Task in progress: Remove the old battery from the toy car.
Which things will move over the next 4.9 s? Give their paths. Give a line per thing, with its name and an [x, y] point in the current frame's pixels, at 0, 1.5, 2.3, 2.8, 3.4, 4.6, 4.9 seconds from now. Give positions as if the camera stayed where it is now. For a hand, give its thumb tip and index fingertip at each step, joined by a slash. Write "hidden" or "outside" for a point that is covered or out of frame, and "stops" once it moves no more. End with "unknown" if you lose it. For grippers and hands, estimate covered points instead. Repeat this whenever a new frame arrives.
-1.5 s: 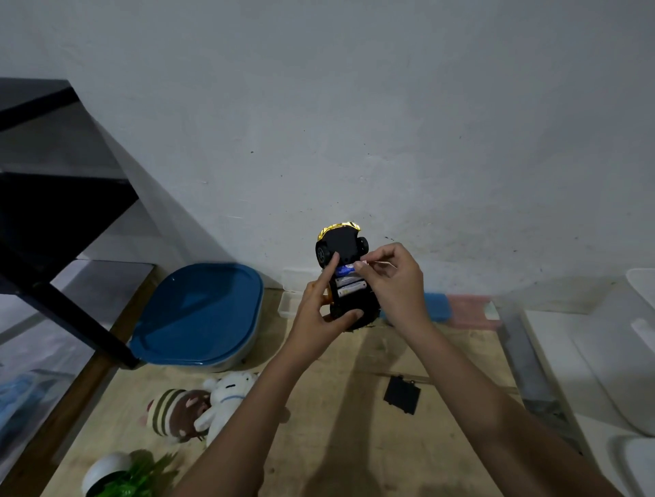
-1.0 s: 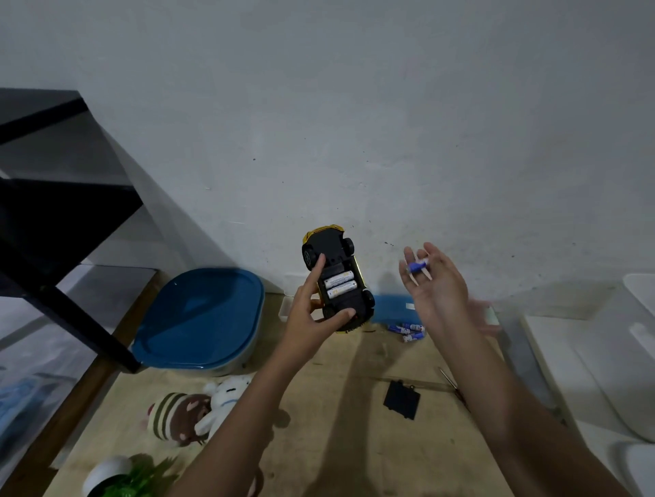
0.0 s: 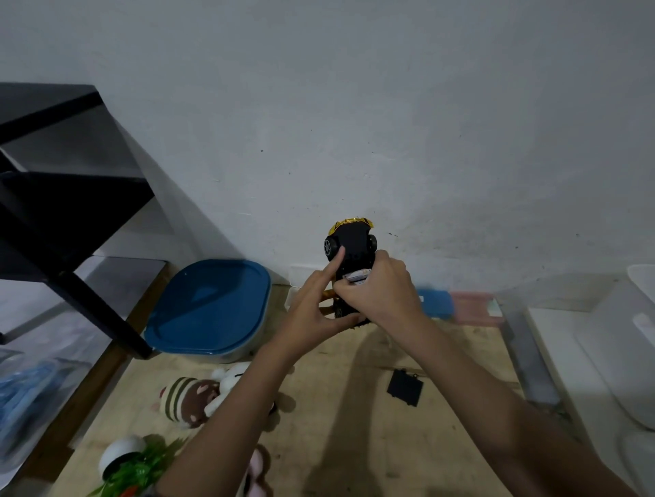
gold toy car: [351, 264] [343, 259] [337, 245] [336, 244] [344, 252] [360, 258] [357, 263]
white battery: [357, 275] [394, 255] [388, 261] [382, 265] [397, 273] [400, 283] [396, 286]
left hand: [364, 312]/[340, 245] [354, 298]/[323, 232] [357, 287]/[319, 222] [358, 287]/[320, 221] [349, 281]/[321, 215] [376, 267]/[358, 225] [376, 276]/[354, 238]
right hand: [340, 273]/[364, 261] [395, 239]/[382, 243] [367, 249]/[360, 249] [362, 251]/[355, 255] [371, 234]/[382, 270] [375, 245]/[382, 204] [373, 251]/[376, 211]

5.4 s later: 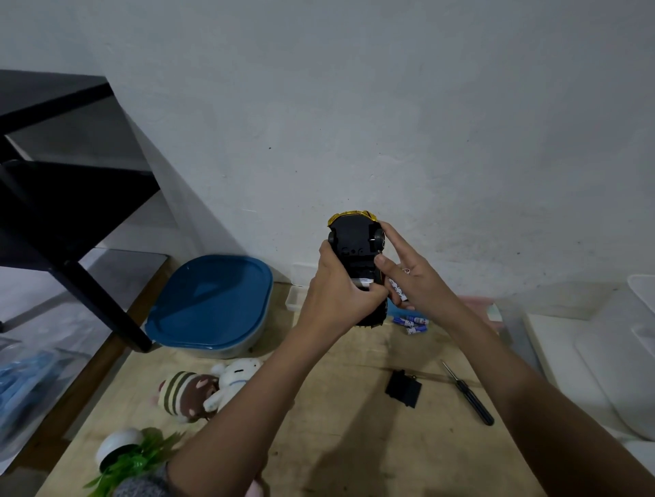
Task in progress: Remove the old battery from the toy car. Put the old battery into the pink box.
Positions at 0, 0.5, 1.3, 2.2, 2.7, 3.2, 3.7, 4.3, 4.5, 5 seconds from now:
gold toy car: [358, 266] [354, 268] [369, 276] [347, 280] [350, 284] [337, 306] [326, 365] [348, 371] [356, 371] [367, 360]
blue and white battery: hidden hidden hidden hidden hidden [408, 326] [418, 354] [430, 382] [428, 381] [455, 381]
white battery: [398, 289] [393, 292] [407, 288] [396, 286] [387, 293] [406, 296] [422, 337] [426, 372] [427, 369] [453, 368]
white battery: [362, 282] [360, 285] [369, 285] [350, 288] [355, 291] [391, 283] [416, 327] [426, 361] [421, 360] [449, 359]
left hand: [380, 278]/[348, 236] [378, 277]/[345, 244] [385, 307]/[365, 235] [368, 320]/[317, 236] [368, 327]/[322, 242] [361, 340]/[312, 265] [346, 391]/[320, 324] [367, 383]/[352, 342] [372, 385]/[362, 346] [390, 386]/[380, 343]
right hand: [375, 254]/[380, 215] [366, 257]/[372, 216] [387, 255]/[381, 233] [363, 280]/[357, 266] [354, 289]/[354, 281] [399, 273]/[395, 279] [411, 313]/[409, 320] [421, 341]/[413, 341] [421, 340]/[411, 337] [449, 342]/[440, 342]

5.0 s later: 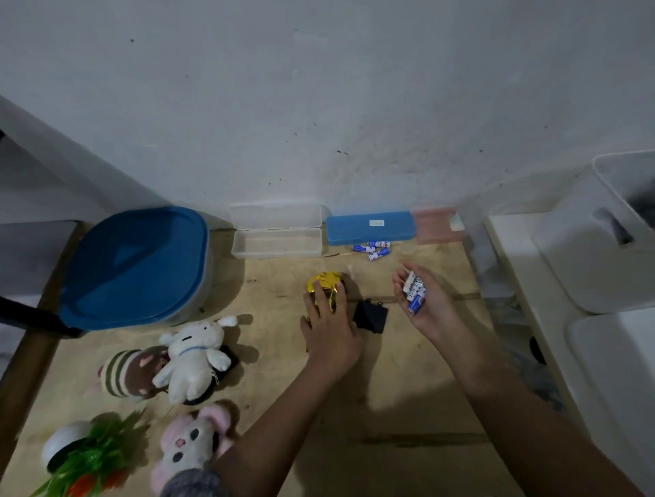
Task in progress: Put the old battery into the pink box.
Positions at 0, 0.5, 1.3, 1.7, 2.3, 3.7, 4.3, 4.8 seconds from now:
gold toy car: [327, 297] [320, 294] [322, 293] [308, 302] stops
blue and white battery: [417, 302] [426, 287] hidden hidden hidden [461, 241] [442, 228] [428, 219]
white battery: [414, 290] [424, 275] hidden hidden hidden [461, 235] [442, 232] [427, 229]
white battery: [409, 282] [419, 267] hidden hidden hidden [457, 231] [456, 216] [441, 224]
pink plastic box: [439, 225] [439, 225] [439, 225] [439, 225] [439, 218] [449, 215] stops
left hand: [353, 319]/[337, 278] [351, 317]/[330, 274] [356, 298]/[329, 260] [419, 235]/[411, 210] [435, 224]/[425, 206] [434, 202]/[438, 199] stops
right hand: [408, 264]/[400, 265] [414, 254]/[409, 254] [429, 251]/[430, 259] [452, 237]/[453, 236] [450, 228]/[446, 223] [459, 226]/[453, 223] [445, 221]/[453, 210] [469, 215]/[465, 210]

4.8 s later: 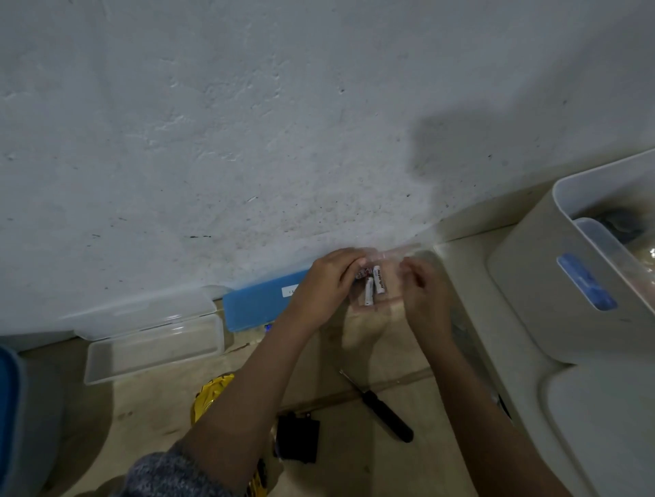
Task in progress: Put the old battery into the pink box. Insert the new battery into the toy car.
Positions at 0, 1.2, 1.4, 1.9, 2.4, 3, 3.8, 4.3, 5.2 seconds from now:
gold toy car: [216, 412] [216, 412] [230, 401] [213, 404] [226, 376] [200, 365] [148, 341] [152, 357] [202, 345]
blue and white battery: [299, 339] [299, 339] [295, 339] [266, 354] [213, 371] [175, 405] [98, 368] [91, 396] [165, 362]
blue and white battery: [300, 313] [300, 313] [300, 313] [300, 313] [300, 313] [300, 313] [300, 313] [300, 313] [207, 345]
left hand: [362, 260]/[368, 251] [281, 375]/[244, 349] [277, 422]/[212, 388] [202, 423]/[173, 376] [154, 434]/[79, 359] outside [160, 491]/outside [164, 445]/[3, 371] [217, 410]/[106, 336]
right hand: [408, 267]/[402, 259] [339, 328]/[322, 319] [313, 345]/[294, 334] [261, 348]/[258, 334] [208, 354]/[206, 328] [170, 383]/[213, 377] [140, 384]/[141, 330] [277, 321]/[272, 338] [195, 359]/[182, 340]

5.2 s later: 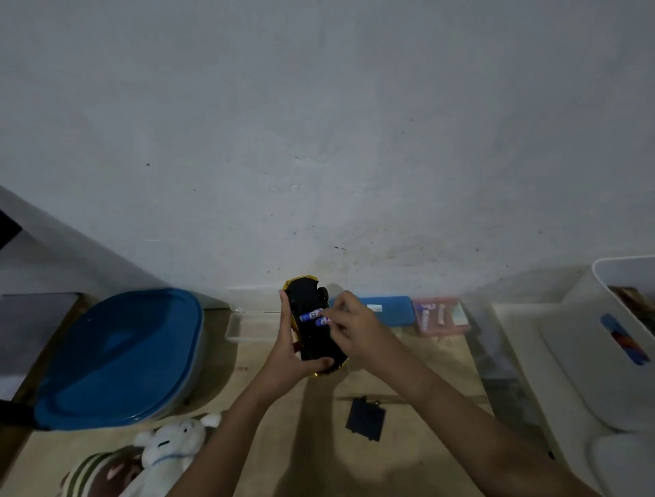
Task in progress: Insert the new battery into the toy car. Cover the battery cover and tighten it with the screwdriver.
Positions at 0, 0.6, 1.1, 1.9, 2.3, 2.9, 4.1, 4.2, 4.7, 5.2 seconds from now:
gold toy car: [314, 325] [307, 324] [308, 330] [307, 330] [302, 323] [296, 305] [254, 380] [255, 390] [242, 394] [236, 352]
blue and white battery: [311, 315] [299, 317] [302, 321] [303, 321] [299, 313] [293, 296] [245, 372] [248, 380] [234, 384] [228, 342]
blue and white battery: [324, 321] [305, 321] [307, 325] [306, 332] [302, 322] [302, 298] [260, 363] [262, 373] [251, 376] [250, 339]
blue and white battery: hidden hidden hidden [374, 339] [342, 317] [308, 311] [263, 380] [265, 388] [253, 393] [248, 355]
black battery cover: [365, 418] [365, 418] [365, 418] [365, 418] [365, 418] [365, 418] [364, 420] [362, 416] [361, 415] [286, 319]
left hand: [331, 359]/[285, 289] [327, 363]/[277, 283] [325, 367]/[282, 288] [320, 367]/[277, 300] [321, 359]/[271, 288] [319, 345]/[256, 262] [282, 415]/[215, 330] [283, 426]/[217, 339] [271, 430]/[202, 345] [256, 388]/[205, 308]
right hand: [329, 317]/[320, 306] [305, 327]/[299, 316] [317, 336]/[305, 334] [393, 366]/[381, 349] [345, 318]/[338, 314] [312, 309]/[321, 301] [363, 427]/[383, 413] [358, 437]/[378, 419] [373, 417]/[379, 418] [309, 316]/[309, 311]

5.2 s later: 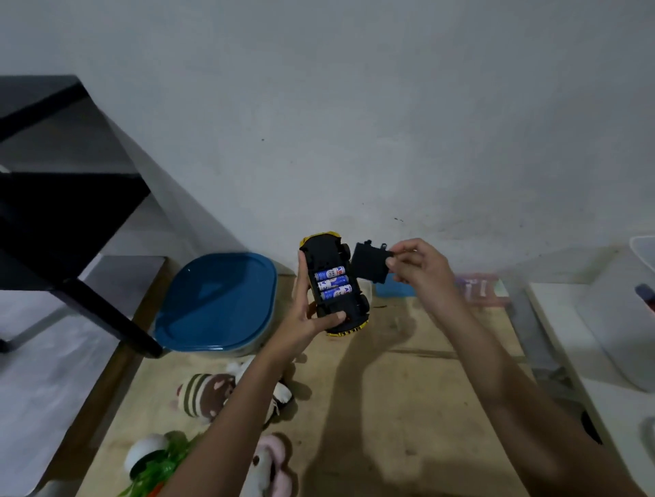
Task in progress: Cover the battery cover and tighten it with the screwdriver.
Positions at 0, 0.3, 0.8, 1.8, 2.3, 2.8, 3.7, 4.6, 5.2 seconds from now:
gold toy car: [334, 283] [340, 272] [343, 258] [340, 238] [388, 298] [392, 296] [349, 250] [338, 245] [343, 246]
blue and white battery: [333, 283] [323, 273] hidden hidden hidden hidden hidden hidden hidden
black battery cover: [370, 262] [343, 266] [343, 254] [341, 240] [389, 298] [394, 296] [350, 251] [341, 247] [345, 247]
black-handled screwdriver: [479, 364] [479, 364] [479, 364] [479, 364] [479, 364] [478, 351] [392, 232] [371, 227] [379, 222]
left hand: [344, 316]/[304, 253] [346, 303]/[313, 233] [347, 293]/[319, 217] [330, 233]/[311, 192] [384, 289]/[372, 254] [386, 288]/[373, 256] [344, 245]/[326, 211] [335, 244]/[318, 208] [339, 243]/[321, 208]
right hand: [388, 261]/[392, 254] [357, 258]/[360, 252] [358, 244]/[361, 238] [354, 236]/[353, 220] [421, 301]/[416, 291] [478, 364]/[480, 365] [399, 231]/[399, 232] [376, 228]/[382, 225] [379, 220]/[390, 213]

